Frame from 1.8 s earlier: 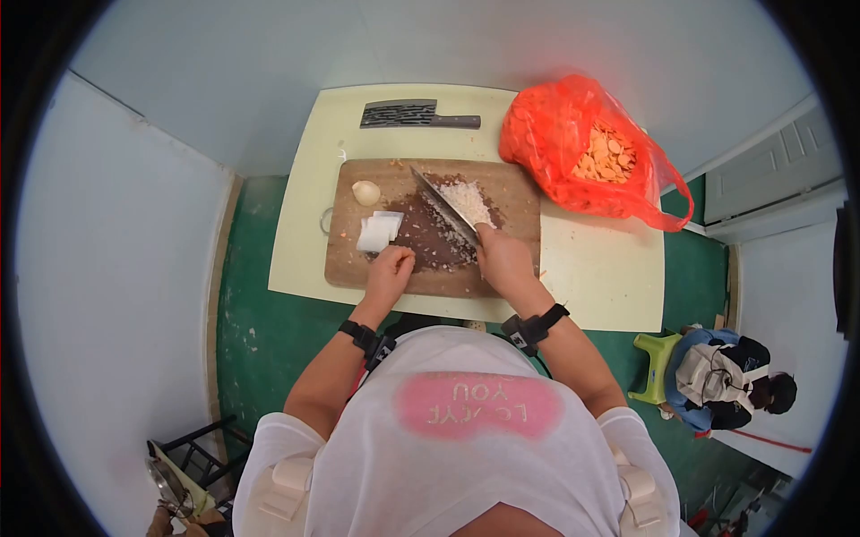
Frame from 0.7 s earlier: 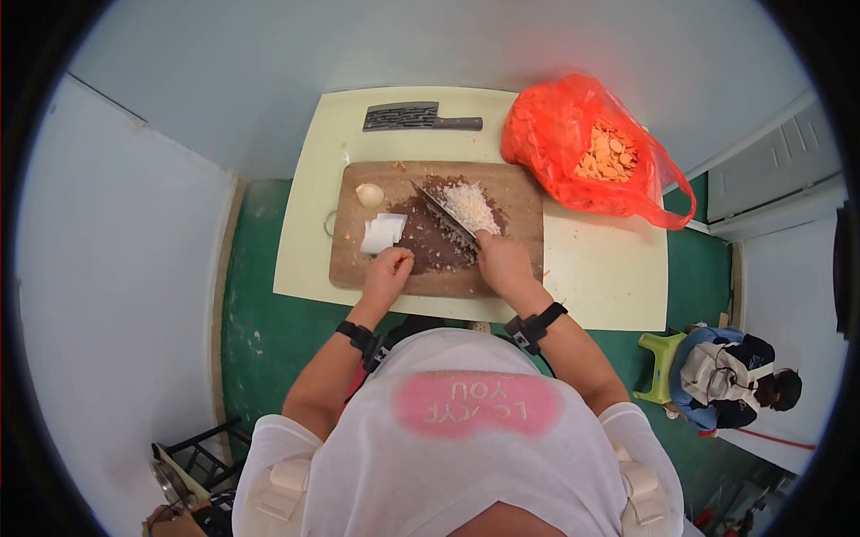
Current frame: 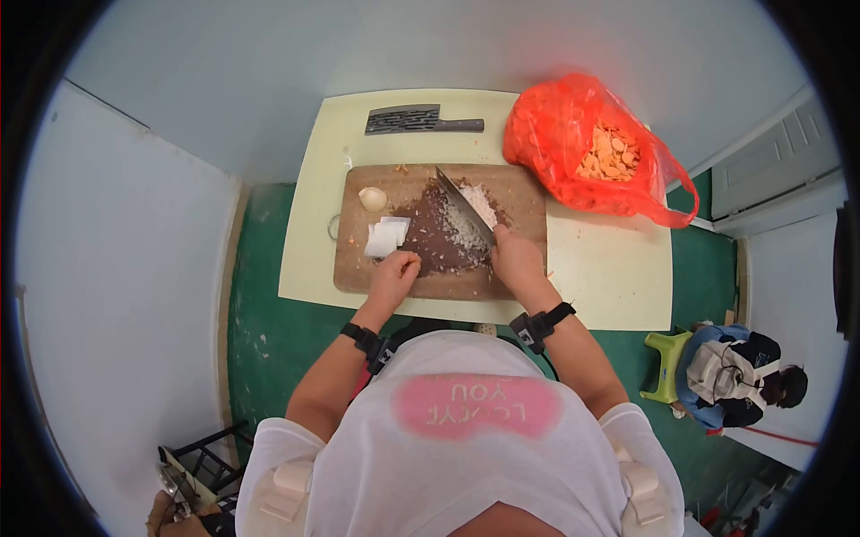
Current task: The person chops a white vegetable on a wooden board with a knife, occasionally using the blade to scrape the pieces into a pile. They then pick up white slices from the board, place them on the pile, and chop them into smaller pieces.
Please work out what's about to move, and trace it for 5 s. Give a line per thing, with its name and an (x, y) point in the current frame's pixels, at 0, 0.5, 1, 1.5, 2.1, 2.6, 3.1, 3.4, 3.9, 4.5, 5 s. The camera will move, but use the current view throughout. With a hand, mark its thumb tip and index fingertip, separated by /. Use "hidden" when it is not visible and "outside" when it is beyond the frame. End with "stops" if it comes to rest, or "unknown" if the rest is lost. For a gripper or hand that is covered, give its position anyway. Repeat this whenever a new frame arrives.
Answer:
steel cleaver with black handle: (468, 211) (463, 216) (452, 223) (448, 231) (473, 221) (528, 229) (520, 232) (499, 211) (463, 216) (473, 212) (474, 215)
pile of minced white vegetable: (472, 213) (472, 213) (472, 213) (472, 213) (472, 213) (487, 226) (471, 217) stops
left hand: (416, 263)/(417, 259) (420, 265)/(421, 262) (430, 266)/(429, 261) (430, 266)/(429, 263) (437, 252)/(436, 245) (483, 227)/(481, 196) (466, 217)/(466, 210) (454, 221)/(453, 215) (449, 237)/(445, 227) (446, 254)/(437, 248) (458, 224)/(457, 223)
right hand: (501, 245)/(500, 240) (500, 251)/(496, 245) (488, 260)/(486, 251) (488, 264)/(485, 257) (505, 259)/(503, 249) (540, 275)/(547, 259) (529, 275)/(530, 264) (515, 255)/(520, 242) (492, 252)/(493, 244) (504, 255)/(502, 249) (502, 256)/(503, 249)

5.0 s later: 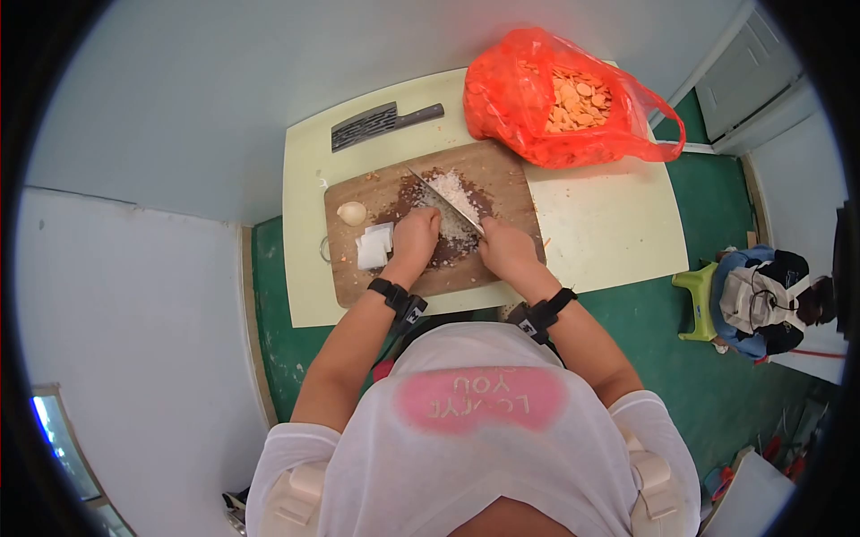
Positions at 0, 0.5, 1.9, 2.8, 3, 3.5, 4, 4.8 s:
steel cleaver with black handle: (449, 204) (446, 202) (425, 208) (439, 209) (438, 205) (462, 188) (458, 204) (453, 209)
left hand: (437, 217)/(436, 215) (436, 225)/(438, 225) (379, 241)/(377, 238) (365, 246)/(366, 242) (367, 246)/(369, 242) (382, 251)/(382, 247) (380, 266)/(381, 261) (356, 256)/(357, 252)
right hand: (488, 238)/(488, 230) (481, 233)/(485, 229) (463, 235)/(470, 228) (477, 234)/(485, 229) (480, 231)/(487, 227) (504, 213)/(505, 210) (506, 224)/(506, 222) (493, 236)/(498, 229)

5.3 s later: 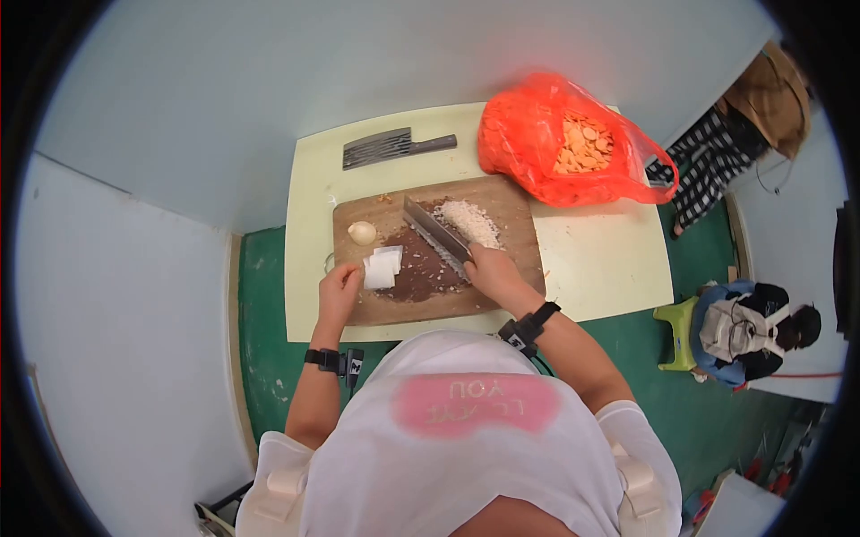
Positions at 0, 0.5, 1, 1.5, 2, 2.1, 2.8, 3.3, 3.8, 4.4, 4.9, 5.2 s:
steel cleaver with black handle: (439, 235) (451, 264) (480, 241) (482, 239) (476, 228) (480, 225) (502, 246) (477, 224) (466, 198) (497, 189) (500, 204) (491, 197)
left hand: (357, 272)/(357, 269) (356, 273)/(357, 269) (358, 273)/(359, 271) (367, 266)/(365, 257) (510, 307)/(517, 247) (513, 312)/(518, 250) (494, 271)/(485, 218) (397, 177)/(465, 183) (406, 199)/(465, 209) (441, 218)/(458, 227) (450, 216)/(458, 211) (479, 295)/(483, 244)
right hand: (471, 263)/(476, 258) (489, 290)/(495, 285) (516, 275)/(521, 270) (511, 279)/(516, 271) (506, 273)/(499, 275) (509, 269)/(501, 276) (522, 285)/(523, 296) (510, 263)/(507, 273) (492, 233)/(487, 238) (510, 233)/(511, 244) (512, 248)/(513, 253) (505, 243)/(502, 245)

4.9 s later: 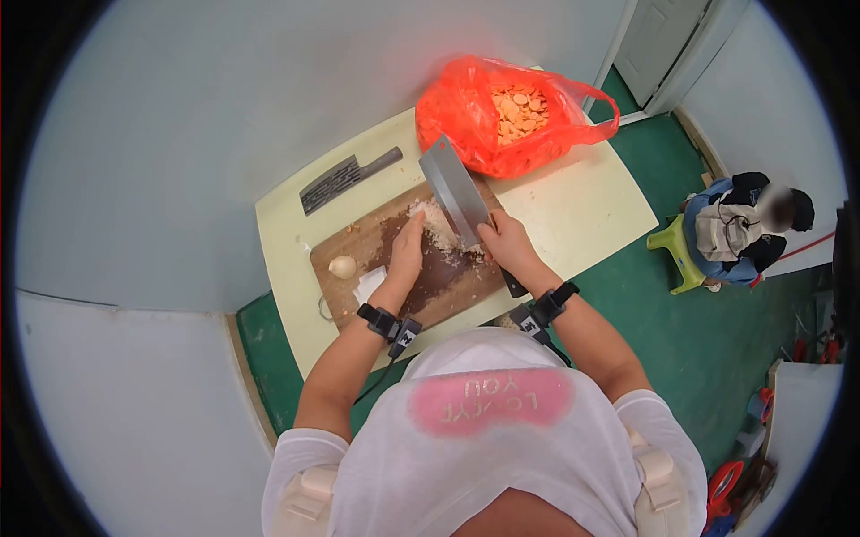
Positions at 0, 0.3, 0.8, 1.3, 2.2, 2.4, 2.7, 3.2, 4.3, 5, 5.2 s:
steel cleaver with black handle: (457, 192) (447, 189) (441, 210) (445, 240) (444, 238) (443, 239) (441, 240) (446, 238) (442, 238) (436, 243) (433, 244)
small bunch of white vegetable slices: hidden hidden hidden hidden (374, 293) (374, 293) (371, 292) (417, 280) (437, 256) stops
left hand: (416, 221)/(423, 214) (469, 284)/(455, 234) (428, 264)/(429, 255) (416, 270)/(415, 258) (376, 310)/(370, 291) (377, 311)/(372, 294) (378, 315)/(372, 301) (416, 282)/(417, 275) (437, 272)/(437, 260) (444, 266)/(441, 256) (443, 267)/(441, 255)
right hand: (482, 228)/(486, 233) (475, 226)/(473, 230) (477, 240)/(480, 234) (483, 261)/(486, 253) (483, 264)/(491, 258) (483, 264)/(490, 259) (484, 266)/(489, 261) (488, 265)/(491, 261) (485, 267)/(484, 264) stops

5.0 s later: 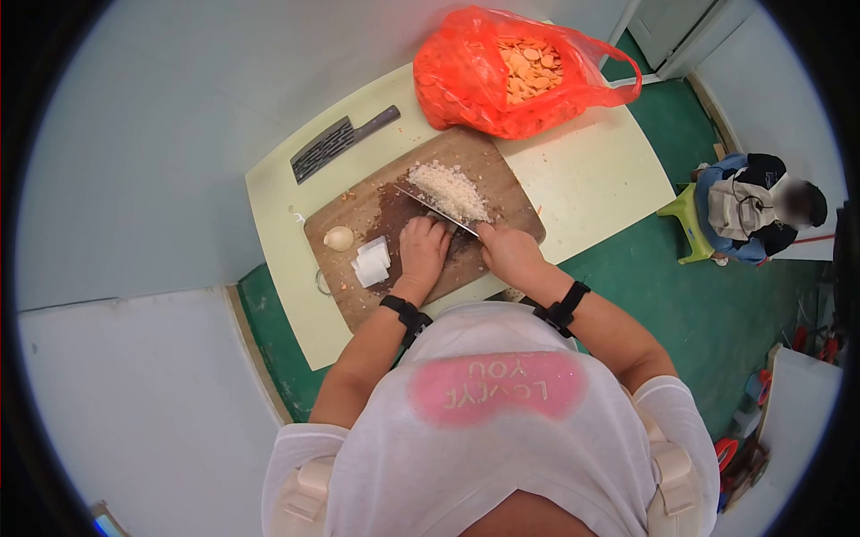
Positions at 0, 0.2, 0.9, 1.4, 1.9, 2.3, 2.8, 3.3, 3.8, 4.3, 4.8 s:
steel cleaver with black handle: (439, 213) (436, 214) (428, 214) (425, 212) (419, 207) stops
right hand: (489, 245)/(488, 239) (489, 245)/(486, 239) (483, 247)/(480, 239) (481, 246)/(478, 237) (472, 239)/(467, 231) (467, 239)/(463, 232) (472, 243)/(471, 236) (472, 242)/(469, 235) (467, 237)/(466, 230) stops

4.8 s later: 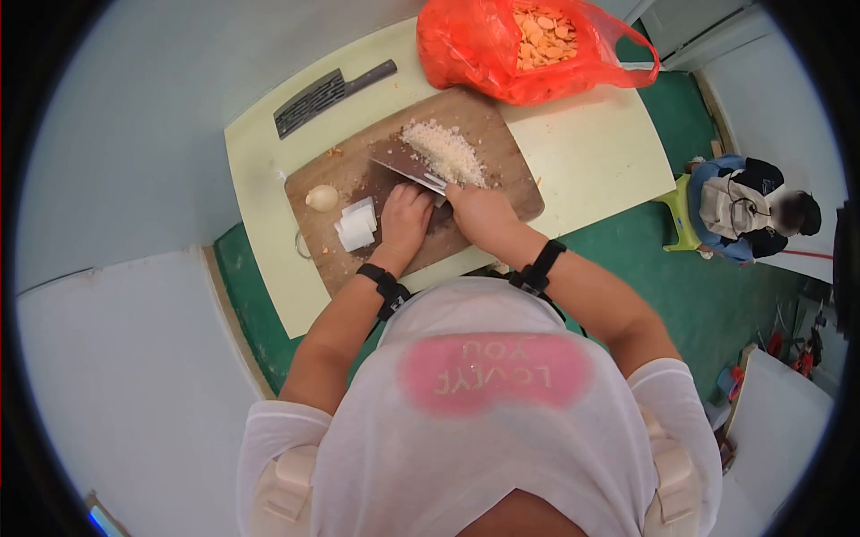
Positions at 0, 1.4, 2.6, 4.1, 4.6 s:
steel cleaver with black handle: (413, 170) (410, 171) (411, 177) (410, 179) (432, 151)
right hand: (462, 205)/(461, 201) (457, 202)/(455, 197) (461, 212)/(458, 206) (459, 217)/(457, 211) (482, 192)/(488, 186)

